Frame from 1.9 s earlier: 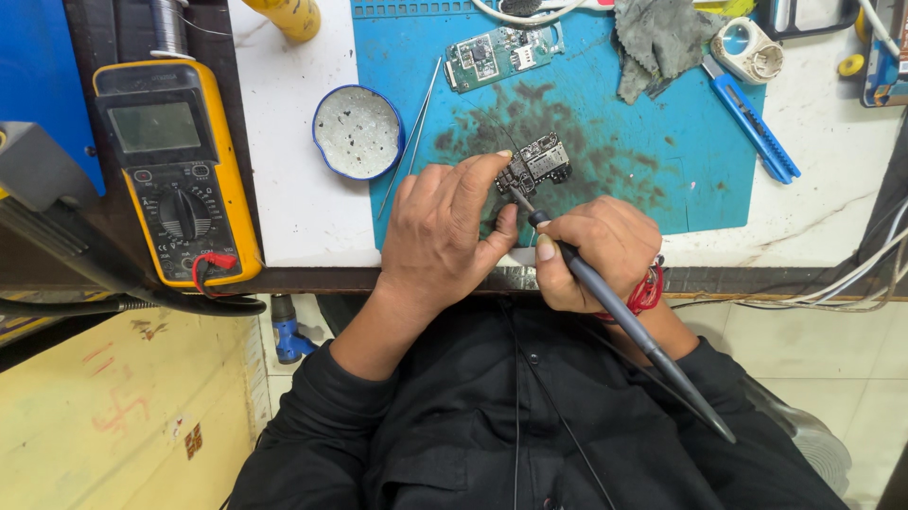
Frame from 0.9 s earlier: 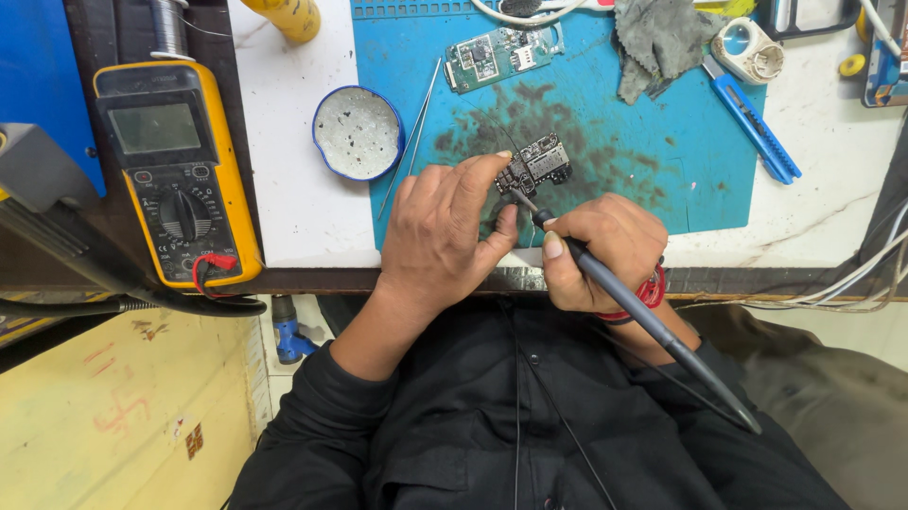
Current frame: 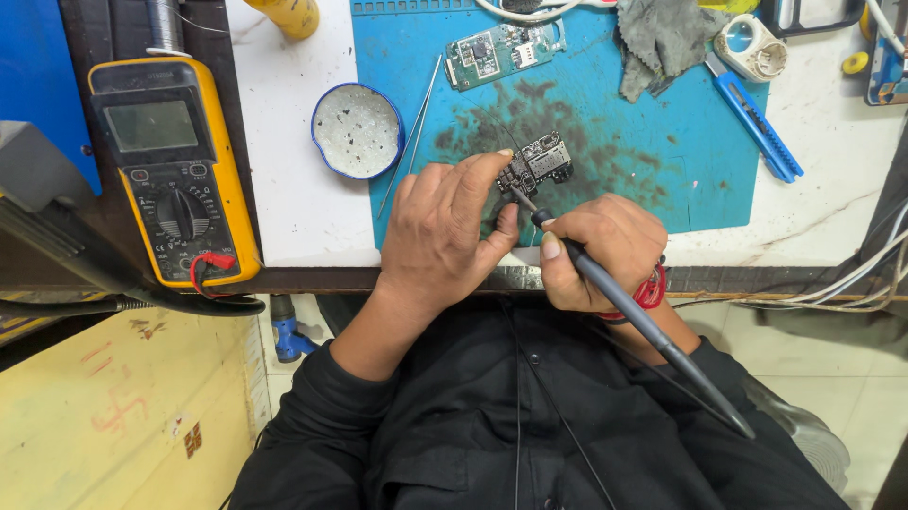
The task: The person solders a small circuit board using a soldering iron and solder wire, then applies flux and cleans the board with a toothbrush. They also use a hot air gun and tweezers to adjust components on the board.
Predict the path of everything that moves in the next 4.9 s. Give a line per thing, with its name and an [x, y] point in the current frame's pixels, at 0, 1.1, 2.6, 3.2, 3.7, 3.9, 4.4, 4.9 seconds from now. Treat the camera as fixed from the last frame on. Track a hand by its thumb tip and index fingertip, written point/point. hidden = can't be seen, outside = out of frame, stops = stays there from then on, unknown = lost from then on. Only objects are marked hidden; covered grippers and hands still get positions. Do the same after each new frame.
grey soldering iron: [603, 279] [603, 280] [624, 259] stops
right hand: [548, 233]/[558, 227] [549, 229]/[559, 226] [576, 218]/[584, 221] stops

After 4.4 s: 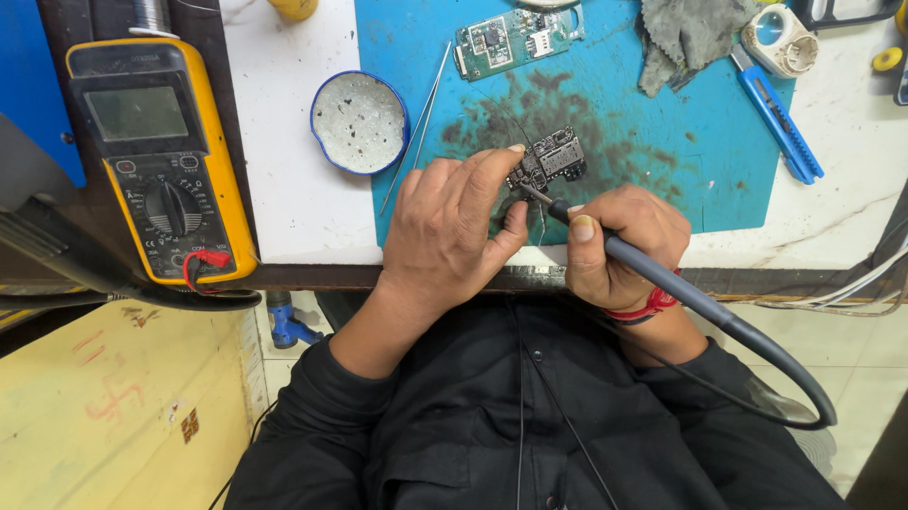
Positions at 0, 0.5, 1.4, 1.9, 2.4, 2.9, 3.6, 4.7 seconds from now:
grey soldering iron: [630, 255] [630, 256] [627, 255] [627, 255] [626, 254] [623, 255] [627, 255] [640, 216]
right hand: [576, 209]/[587, 215] [577, 210]/[587, 217] [575, 210]/[584, 216] [575, 209]/[583, 215] [571, 207]/[582, 214] [570, 207]/[580, 214] [574, 208]/[585, 215] [592, 182]/[594, 192]

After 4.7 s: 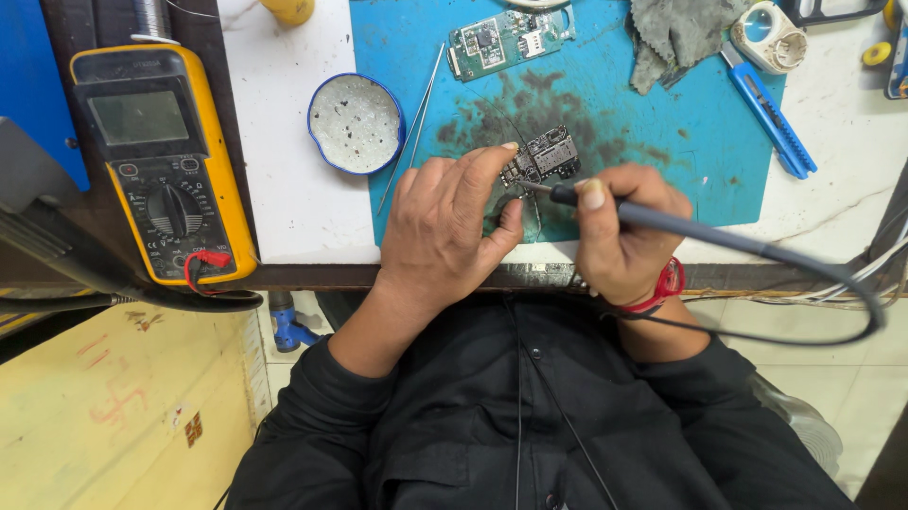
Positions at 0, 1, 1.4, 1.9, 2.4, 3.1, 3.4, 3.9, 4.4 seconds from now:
grey soldering iron: [638, 214] [648, 198] [649, 192] stops
right hand: [590, 181]/[592, 191] [605, 172]/[599, 181] [605, 166]/[599, 178] [614, 168]/[607, 179] [602, 168]/[597, 180] [608, 165]/[598, 184] [608, 162]/[597, 174] [615, 165]/[607, 177] [608, 165]/[600, 182]

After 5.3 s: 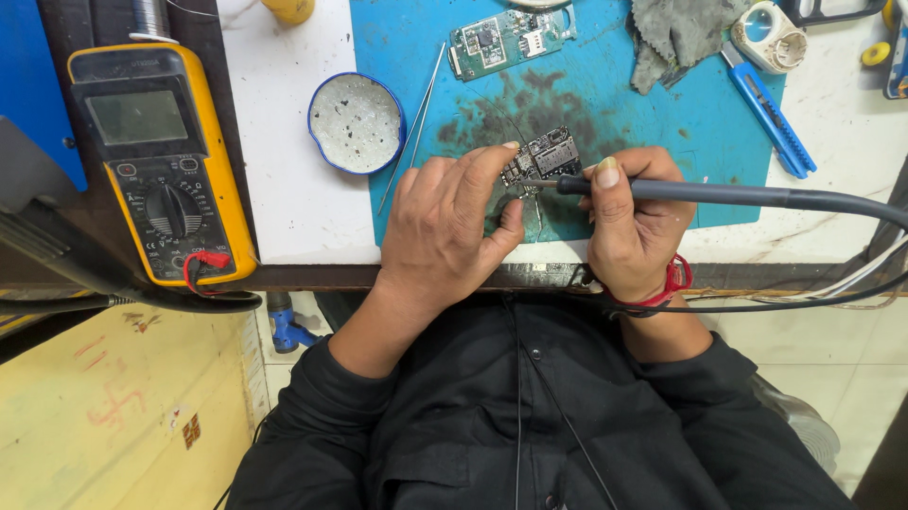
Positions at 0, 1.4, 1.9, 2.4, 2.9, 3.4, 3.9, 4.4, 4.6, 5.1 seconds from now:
grey soldering iron: [650, 190] [646, 196] [644, 196] [643, 212] [619, 240] [620, 240] [624, 239] [640, 228] [657, 215] [664, 201]
right hand: [606, 167]/[600, 176] [603, 170]/[601, 180] [598, 171]/[596, 181] [598, 181]/[597, 191] [571, 201]/[581, 208] [571, 200]/[583, 210] [575, 196]/[587, 206] [599, 194]/[603, 196] [622, 193]/[628, 169] [635, 169]/[646, 150]

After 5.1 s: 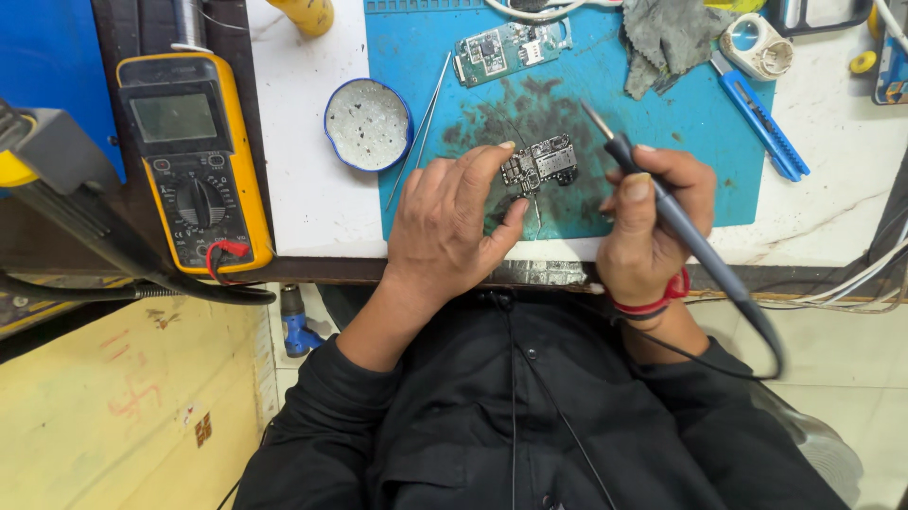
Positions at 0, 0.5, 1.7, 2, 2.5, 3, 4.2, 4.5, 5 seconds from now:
grey soldering iron: [667, 207] [710, 215] [621, 266] [616, 268] [616, 267] [615, 266] [651, 242] stops
small black circuit board: [539, 164] [542, 174] [548, 193] [546, 194] [546, 192] [545, 192] [542, 176] stops
left hand: [521, 202]/[504, 138] [510, 204]/[514, 144] [521, 220]/[523, 154] [519, 219]/[523, 156] [521, 217]/[525, 154] [520, 216]/[524, 153] [523, 213]/[516, 142] [530, 215]/[519, 148] [510, 209]/[508, 186]
right hand: [637, 176]/[648, 159] [657, 168]/[664, 181] [577, 229]/[594, 229] [574, 230]/[591, 232] [572, 229]/[589, 232] [571, 228]/[588, 230] [613, 207]/[630, 196] [608, 220]/[618, 217] [610, 215]/[616, 217]

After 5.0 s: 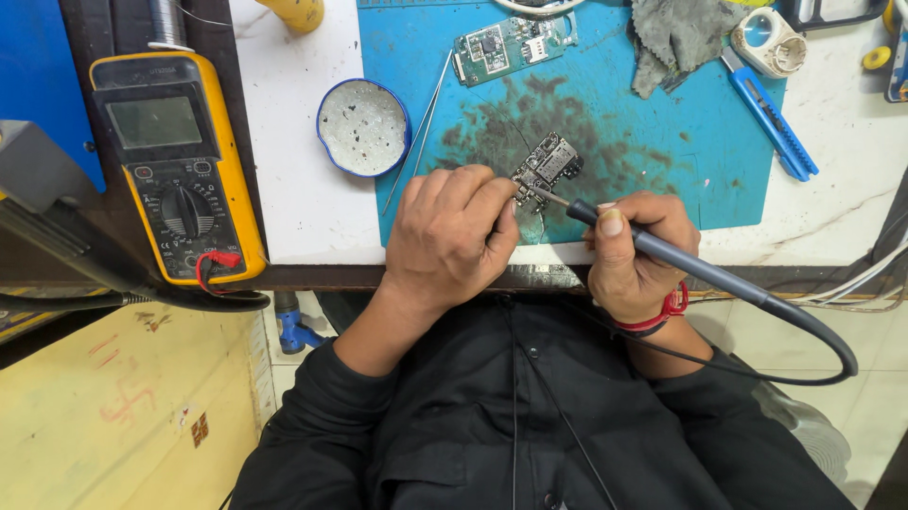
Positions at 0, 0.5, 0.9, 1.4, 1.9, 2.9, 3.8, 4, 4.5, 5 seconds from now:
grey soldering iron: [648, 244] [649, 245] [647, 246] [648, 237] [635, 236] [633, 233] [632, 235] [632, 235] [635, 237] [625, 240]
left hand: [509, 206]/[507, 183] [511, 206]/[511, 192] [510, 207]/[509, 193] [509, 209]/[509, 195] [510, 209]/[510, 195] [524, 211]/[512, 199] [520, 210]/[509, 203] [520, 210]/[509, 204] [508, 209]/[499, 174] [500, 201]/[494, 186]
right hand: [611, 212]/[616, 213] [611, 212]/[616, 216] [607, 212]/[612, 219] [604, 205]/[611, 205] [585, 210]/[598, 203] [587, 206]/[598, 202] [584, 211]/[596, 206] [583, 209]/[596, 205] [592, 209]/[600, 207] [578, 213]/[586, 208]

